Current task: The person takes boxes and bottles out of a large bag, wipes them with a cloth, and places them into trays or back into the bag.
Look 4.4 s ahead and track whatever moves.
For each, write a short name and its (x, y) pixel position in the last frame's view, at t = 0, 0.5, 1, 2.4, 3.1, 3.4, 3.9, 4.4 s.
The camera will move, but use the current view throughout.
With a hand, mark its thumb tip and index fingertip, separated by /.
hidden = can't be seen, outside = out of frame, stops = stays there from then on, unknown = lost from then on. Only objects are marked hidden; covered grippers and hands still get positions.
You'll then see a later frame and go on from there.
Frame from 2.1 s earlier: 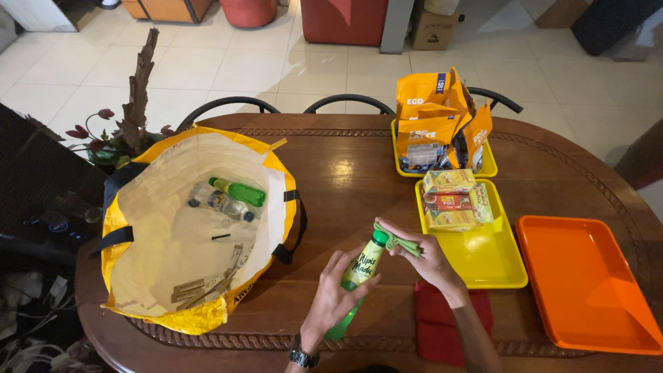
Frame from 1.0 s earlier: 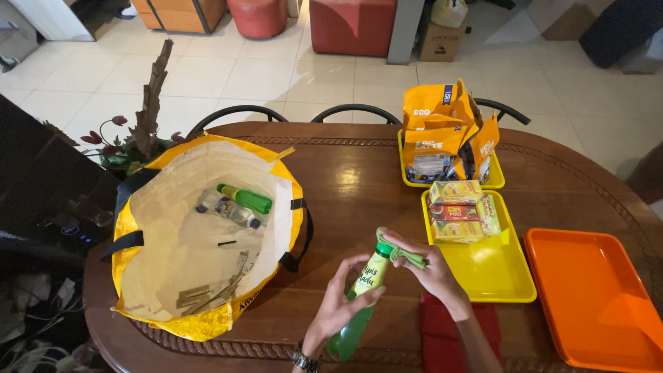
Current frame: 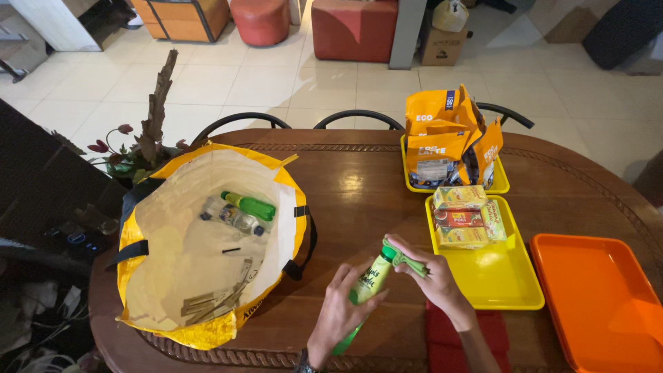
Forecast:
left hand: (381, 296)/(367, 261) (385, 291)/(373, 259) (387, 299)/(374, 266) (379, 290)/(373, 262) (378, 288)/(380, 271) (385, 299)/(372, 275) (385, 294)/(381, 269) (380, 290)/(380, 271)

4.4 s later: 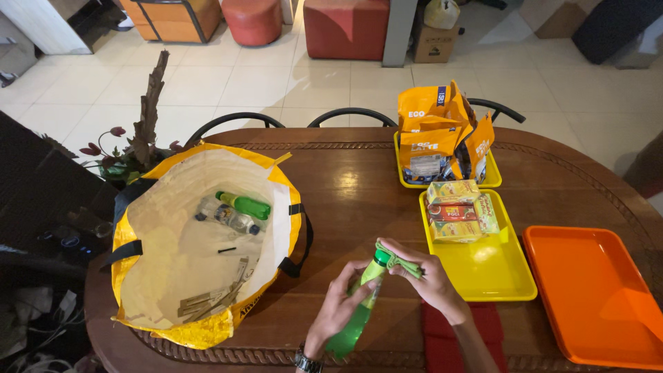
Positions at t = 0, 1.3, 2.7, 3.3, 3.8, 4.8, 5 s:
green plastic soda bottle: (359, 303) (358, 303) (361, 301) (362, 301) (362, 297) (380, 274) (375, 273)
folded light green cloth: (400, 262) (400, 261) (402, 257) (399, 258) (396, 248) (411, 243) (402, 242)
left hand: (375, 284)/(374, 265) (373, 276)/(372, 268) (372, 271)/(381, 264) (372, 268)/(366, 267) (379, 271)/(368, 268) (386, 311)/(368, 273) (385, 300)/(365, 259)
right hand: (390, 271)/(383, 241) (391, 269)/(385, 241) (392, 264)/(386, 236) (389, 267)/(384, 237) (394, 250)/(381, 232) (394, 239)/(396, 227) (394, 245)/(404, 218)

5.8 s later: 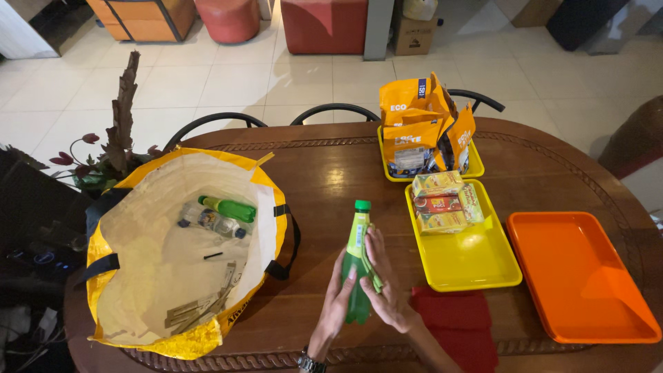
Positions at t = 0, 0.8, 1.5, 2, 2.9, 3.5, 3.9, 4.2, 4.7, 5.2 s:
folded light green cloth: (370, 264) (363, 277) (360, 280) (362, 275) (365, 270) (365, 280) (366, 269) (360, 278) (364, 267) (374, 255)
right hand: (362, 277)/(369, 236) (358, 300)/(362, 255) (355, 299)/(357, 256) (354, 293)/(360, 250) (358, 283)/(363, 244) (355, 291)/(358, 262) (357, 274)/(363, 243) (352, 289)/(355, 258) (357, 275)/(362, 246) (366, 265)/(369, 233)

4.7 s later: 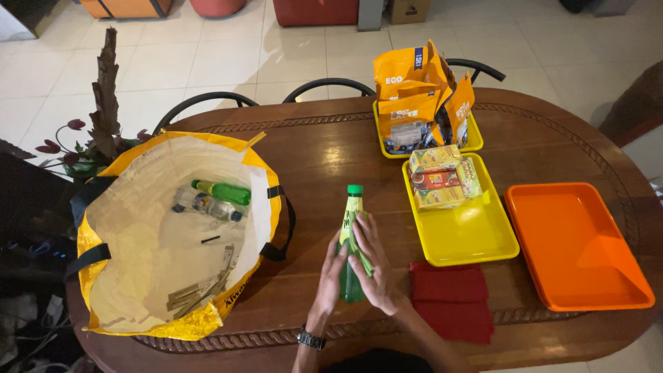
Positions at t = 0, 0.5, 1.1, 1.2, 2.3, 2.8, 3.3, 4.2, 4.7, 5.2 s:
folded light green cloth: (359, 247) (369, 235) (362, 253) (366, 239) (359, 252) (365, 247) (356, 265) (354, 266) (365, 245) (357, 257)
right hand: (352, 255)/(357, 225) (361, 245)/(363, 212) (355, 262)/(354, 234) (362, 245)/(361, 217) (352, 265)/(357, 226) (356, 256)/(360, 219) (349, 278)/(354, 239) (349, 281)/(352, 241) (358, 256)/(364, 217) (350, 267)/(353, 234)

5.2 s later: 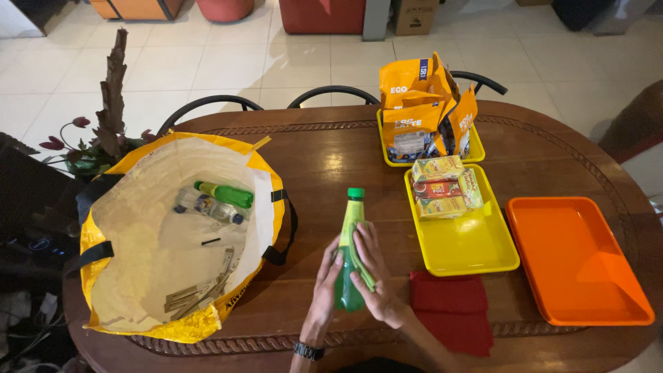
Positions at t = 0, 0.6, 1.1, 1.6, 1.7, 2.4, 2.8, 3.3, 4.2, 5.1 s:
folded light green cloth: (359, 261) (357, 273) (369, 246) (358, 274) (360, 269) (355, 276) (368, 247) (356, 275) (372, 256) (372, 251)
left hand: (338, 257)/(340, 237) (338, 260)/(338, 239) (351, 270)/(348, 243) (342, 261)/(340, 238) (343, 263)/(341, 239) (338, 264)/(342, 240) (343, 266)/(346, 242) (333, 258)/(335, 235) (347, 261)/(345, 240) (342, 262)/(344, 237)
right hand: (353, 271)/(356, 238) (350, 286)/(354, 250) (362, 259)/(368, 222) (352, 289)/(355, 251) (352, 282)/(357, 245) (347, 288)/(351, 251) (361, 257)/(367, 220) (348, 286)/(354, 250) (362, 258)/(369, 233) (365, 258)/(369, 228)

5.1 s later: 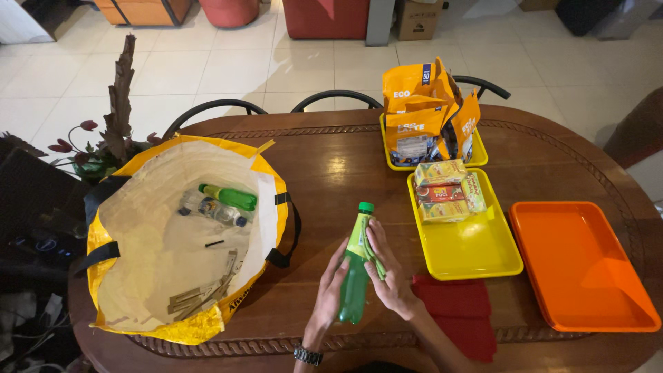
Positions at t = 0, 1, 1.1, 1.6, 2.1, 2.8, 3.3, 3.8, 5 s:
folded light green cloth: (373, 254) (366, 267) (362, 274) (370, 253) (365, 270) (366, 271) (364, 273) (369, 260) (363, 277)
right hand: (366, 261)/(370, 231) (360, 279)/(365, 242) (356, 287)/(361, 249) (363, 261)/(369, 228) (357, 278)/(362, 246) (361, 277)/(363, 247) (362, 282)/(365, 253) (364, 267)/(368, 239) (361, 286)/(360, 257)

